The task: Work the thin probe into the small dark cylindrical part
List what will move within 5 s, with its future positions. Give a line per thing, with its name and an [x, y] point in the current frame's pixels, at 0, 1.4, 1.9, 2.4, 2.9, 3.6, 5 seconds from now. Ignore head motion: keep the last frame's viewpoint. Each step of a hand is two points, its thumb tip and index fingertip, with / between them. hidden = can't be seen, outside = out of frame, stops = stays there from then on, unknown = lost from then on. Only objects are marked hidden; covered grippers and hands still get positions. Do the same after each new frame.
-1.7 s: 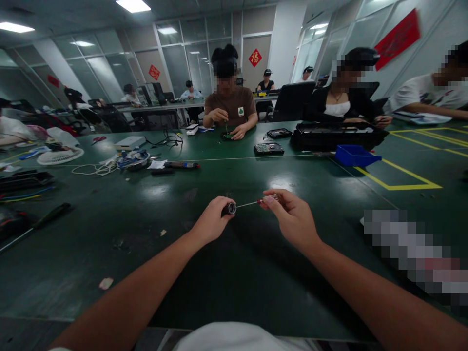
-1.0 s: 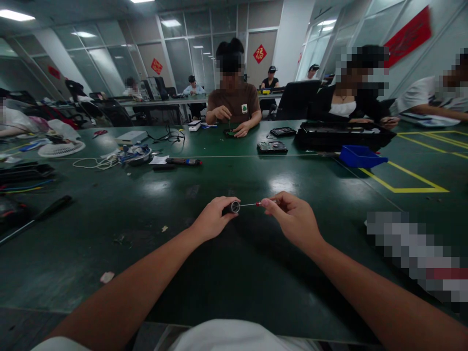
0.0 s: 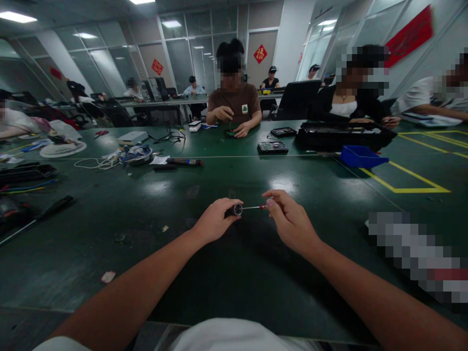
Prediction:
right hand: [267, 200]/[262, 199] [265, 203]/[261, 204] [268, 203]/[263, 201] [273, 190]/[269, 197] [271, 194]/[268, 196] [269, 195]/[266, 196] [270, 191]/[266, 199]

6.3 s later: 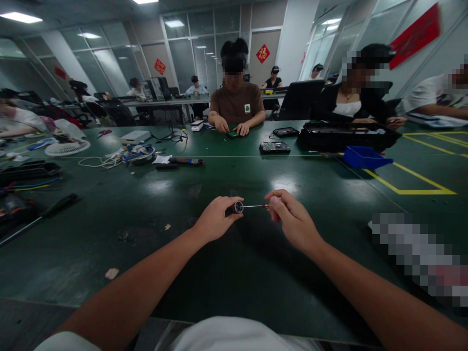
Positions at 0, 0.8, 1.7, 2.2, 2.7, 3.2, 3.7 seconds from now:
thin metal probe with red handle: [263, 206] [264, 200] [262, 202] [264, 202] [267, 203] [270, 200] [273, 196]
small dark cylindrical part: [236, 208] [238, 206] [238, 206] [237, 207] [237, 206] [231, 201] [226, 195]
left hand: [240, 214]/[244, 200] [241, 213]/[245, 199] [241, 213]/[243, 198] [241, 215]/[244, 200] [240, 214]/[242, 200] [236, 206]/[237, 196] [238, 191]/[236, 197]
right hand: [271, 198]/[265, 201] [277, 188]/[273, 194] [272, 195]/[268, 197] [277, 196]/[271, 197] [279, 194]/[274, 197] [283, 192]/[278, 195] [289, 190]/[283, 191]

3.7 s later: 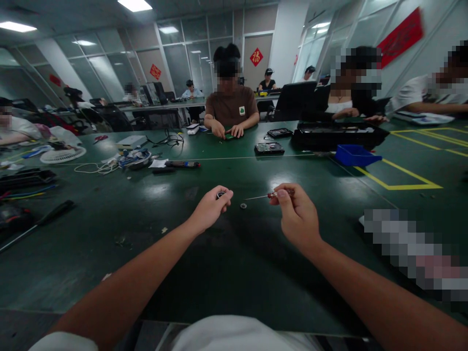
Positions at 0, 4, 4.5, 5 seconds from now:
thin metal probe with red handle: [265, 196] [258, 203] [255, 205] [255, 206]
small dark cylindrical part: [221, 197] hidden [197, 196] [229, 208]
right hand: [280, 190]/[274, 191] [268, 195]/[263, 197] [260, 200]/[258, 200] [264, 199]/[259, 198]

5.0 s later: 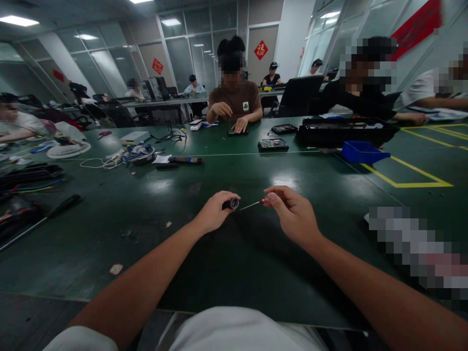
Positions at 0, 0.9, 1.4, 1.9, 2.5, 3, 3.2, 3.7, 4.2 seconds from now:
right hand: [268, 194]/[263, 194] [269, 191]/[266, 193] [266, 197]/[260, 199] [266, 196]/[261, 194] [272, 185]/[268, 192] [274, 184]/[270, 190] [271, 188]/[268, 192] stops

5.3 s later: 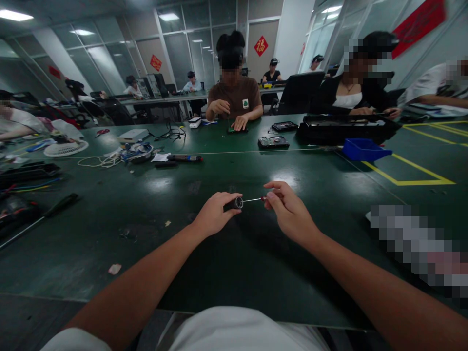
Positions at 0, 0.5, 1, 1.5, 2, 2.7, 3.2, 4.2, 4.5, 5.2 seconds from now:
right hand: [267, 192]/[263, 189] [270, 187]/[266, 190] [276, 181]/[272, 188] [274, 184]/[269, 188] [268, 186]/[265, 193] [270, 191]/[263, 188] [270, 185]/[266, 190] [267, 188]/[264, 192] stops

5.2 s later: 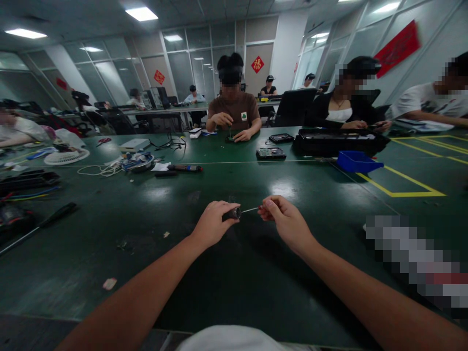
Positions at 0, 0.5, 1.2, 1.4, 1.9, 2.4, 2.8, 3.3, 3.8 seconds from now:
thin metal probe with red handle: [257, 208] [257, 207] [262, 204] [260, 208] [261, 207] [263, 207] [264, 206] [266, 203] [268, 201]
small round metal insert: hidden hidden [238, 214] [238, 214] [238, 215] [240, 213] [234, 205] [248, 215] [246, 213]
left hand: [236, 219]/[241, 206] [235, 219]/[240, 206] [236, 220]/[240, 206] [236, 221]/[240, 207] [237, 221]/[240, 208] [237, 221]/[240, 207] [235, 214]/[236, 204] [240, 207]/[234, 205] [249, 219]/[249, 212]
right hand: [264, 199]/[262, 204] [264, 200]/[261, 203] [274, 196]/[269, 200] [269, 199]/[266, 203] [270, 199]/[267, 203] [270, 200]/[268, 204] [271, 198]/[269, 203] [274, 196]/[271, 199] [276, 195]/[272, 197]

